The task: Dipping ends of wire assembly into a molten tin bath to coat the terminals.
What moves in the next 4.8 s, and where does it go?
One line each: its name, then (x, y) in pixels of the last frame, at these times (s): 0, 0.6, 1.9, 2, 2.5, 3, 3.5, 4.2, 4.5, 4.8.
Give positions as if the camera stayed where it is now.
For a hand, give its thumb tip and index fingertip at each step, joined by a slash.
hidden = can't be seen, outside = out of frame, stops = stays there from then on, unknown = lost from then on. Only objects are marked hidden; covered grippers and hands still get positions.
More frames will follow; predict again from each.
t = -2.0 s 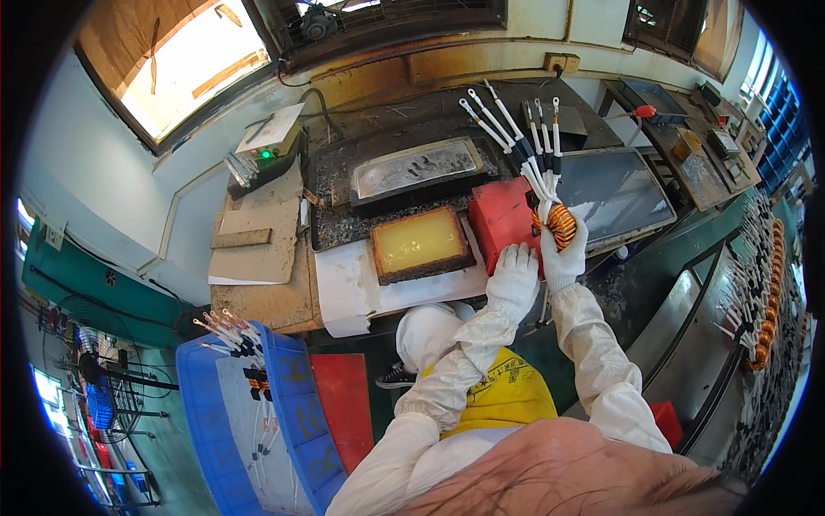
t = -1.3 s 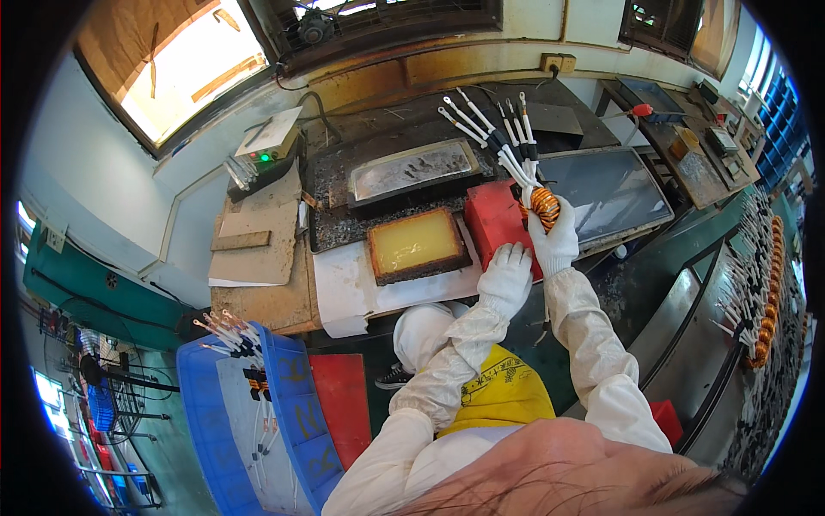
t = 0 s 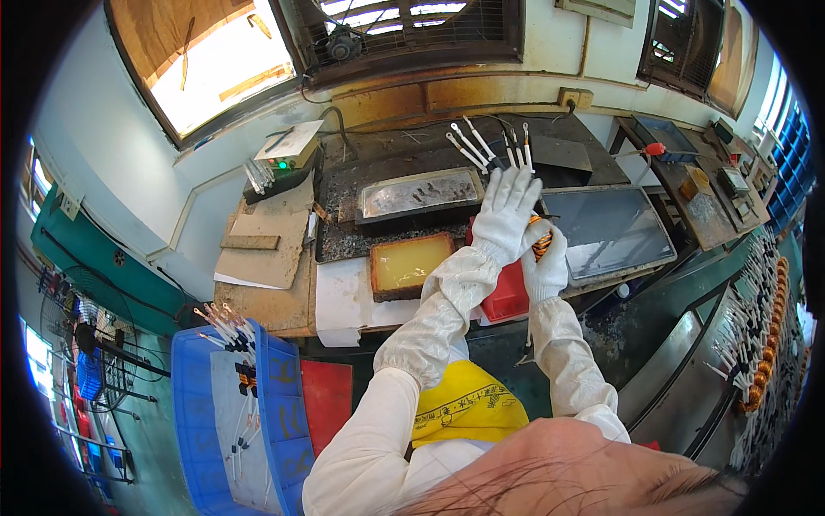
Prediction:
copper coil assembly with white leads: (540, 237) (538, 235) (536, 238) (535, 241) (537, 239) (537, 241) (544, 249) (552, 275) stops
left hand: (543, 224)/(535, 182) (548, 230)/(536, 185) (530, 291)/(515, 272) (530, 292)/(515, 273) (532, 291)/(516, 272) (532, 292)/(516, 274) (531, 286)/(518, 271) (520, 295)/(516, 277) stops
right hand: (524, 244)/(548, 226) (524, 245)/(549, 225) (525, 246)/(551, 229) (523, 248)/(549, 232) (525, 246)/(551, 229) (524, 247)/(550, 231) (533, 257)/(555, 237) (538, 281)/(565, 264) stops

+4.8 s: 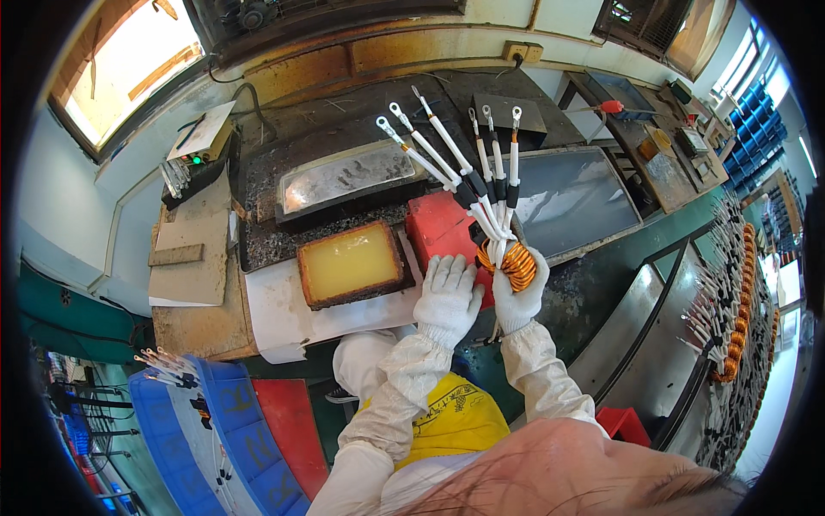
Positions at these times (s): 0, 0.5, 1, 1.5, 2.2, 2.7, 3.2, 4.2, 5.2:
copper coil assembly with white leads: (516, 263) (514, 259) (512, 250) (511, 225) (474, 191) (473, 185) (498, 196) (511, 249) (515, 253)
left hand: (478, 287)/(472, 266) (477, 283)/(470, 264) (476, 280)/(469, 259) (479, 278)/(472, 258) (486, 283)/(480, 261) (488, 284)/(481, 262) (485, 282)/(479, 260) (470, 282)/(469, 261) (525, 245)/(525, 197)
right hand: (496, 269)/(529, 250) (496, 265)/(527, 246) (497, 257)/(523, 236) (523, 215)/(509, 201) (479, 172)/(465, 190) (478, 171)/(465, 188) (503, 177)/(487, 189) (500, 259)/(537, 238) (499, 256)/(536, 242)

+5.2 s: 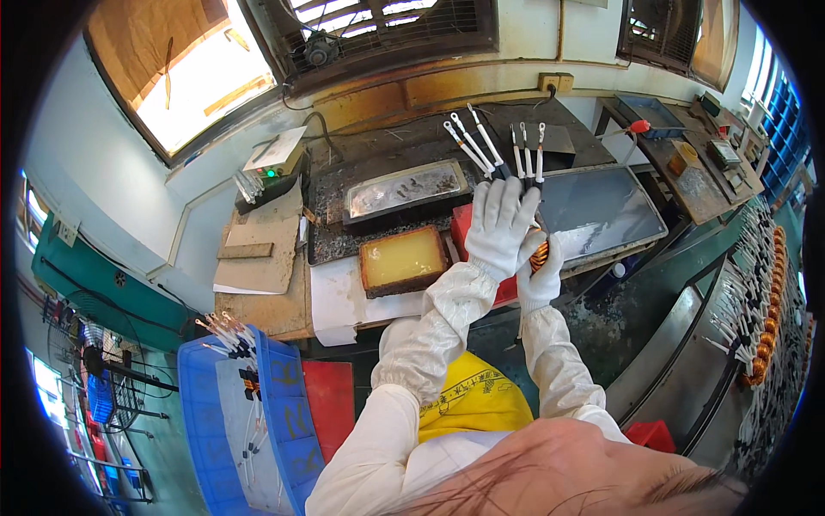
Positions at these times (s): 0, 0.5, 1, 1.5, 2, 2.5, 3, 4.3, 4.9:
left hand: (539, 234)/(532, 192) (511, 285)/(507, 262) stops

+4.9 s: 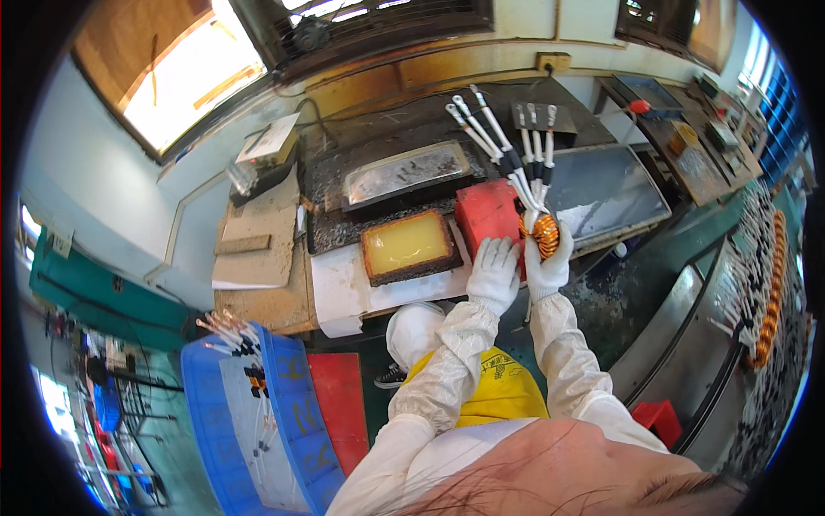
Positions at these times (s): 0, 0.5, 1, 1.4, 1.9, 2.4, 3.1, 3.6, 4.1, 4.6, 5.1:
copper coil assembly with white leads: (543, 233) (571, 228) (707, 256) (743, 339) (734, 393) (746, 372) stops
right hand: (529, 239)/(562, 224) (560, 236)/(582, 215) (704, 259)/(712, 239) (748, 343)/(753, 322) (730, 397)/(743, 385) (746, 371)/(752, 362) (739, 388)/(757, 381) (486, 358)/(479, 348) (433, 349)/(412, 355) (431, 346)/(414, 348) (432, 344)/(414, 346)

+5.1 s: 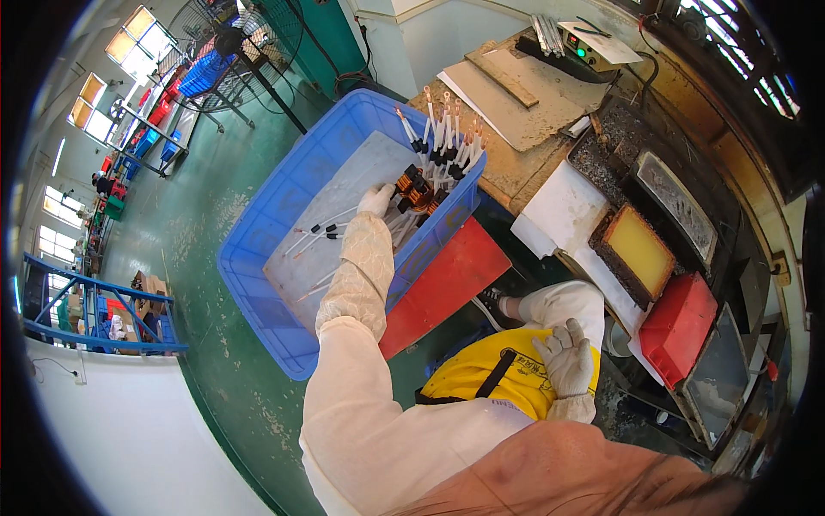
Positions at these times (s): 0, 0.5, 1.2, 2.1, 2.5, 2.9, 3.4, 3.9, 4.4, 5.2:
copper coil assembly with white leads: (407, 184) (409, 184) (412, 183) (364, 144) (567, 286) (566, 377) (570, 395) (574, 405) stops
left hand: (392, 184)/(389, 186) (401, 192)/(386, 187) (402, 189)/(387, 183) (340, 151)/(337, 159) (511, 277)/(505, 269) (525, 399)/(528, 392) (567, 404)/(589, 394) (574, 406)/(587, 391) (587, 407)/(583, 397) (589, 404)/(581, 397)
right hand: (588, 338)/(571, 319) (590, 337)/(571, 317) (588, 338)/(570, 318) (580, 338)/(562, 321) (569, 370)/(566, 341) (603, 419)/(595, 403) (588, 424)/(573, 419) (588, 425)/(589, 414) (583, 425)/(582, 416) (589, 461)/(579, 454)

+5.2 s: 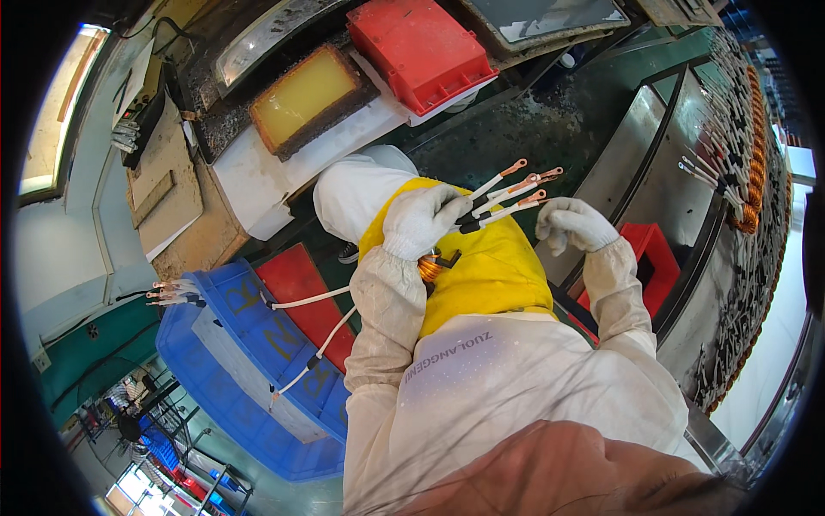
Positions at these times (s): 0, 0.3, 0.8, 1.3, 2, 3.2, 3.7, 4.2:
copper coil assembly with white leads: (429, 263) (434, 262) (435, 258) (434, 262) (435, 261) (397, 237) (401, 242) (390, 216)
left hand: (467, 205)/(460, 206) (471, 202)/(462, 201) (466, 198)/(459, 197) (470, 201)/(458, 203) (472, 202)/(462, 200) (388, 266)/(377, 253) (367, 252)/(359, 235) (374, 260)/(367, 247)
right hand: (554, 214)/(542, 219) (557, 196)/(543, 173) (555, 173)/(562, 157) (491, 196)/(489, 187) (549, 172)/(542, 163) (419, 235)/(398, 223) (424, 246)/(392, 226) (405, 228)/(385, 192)

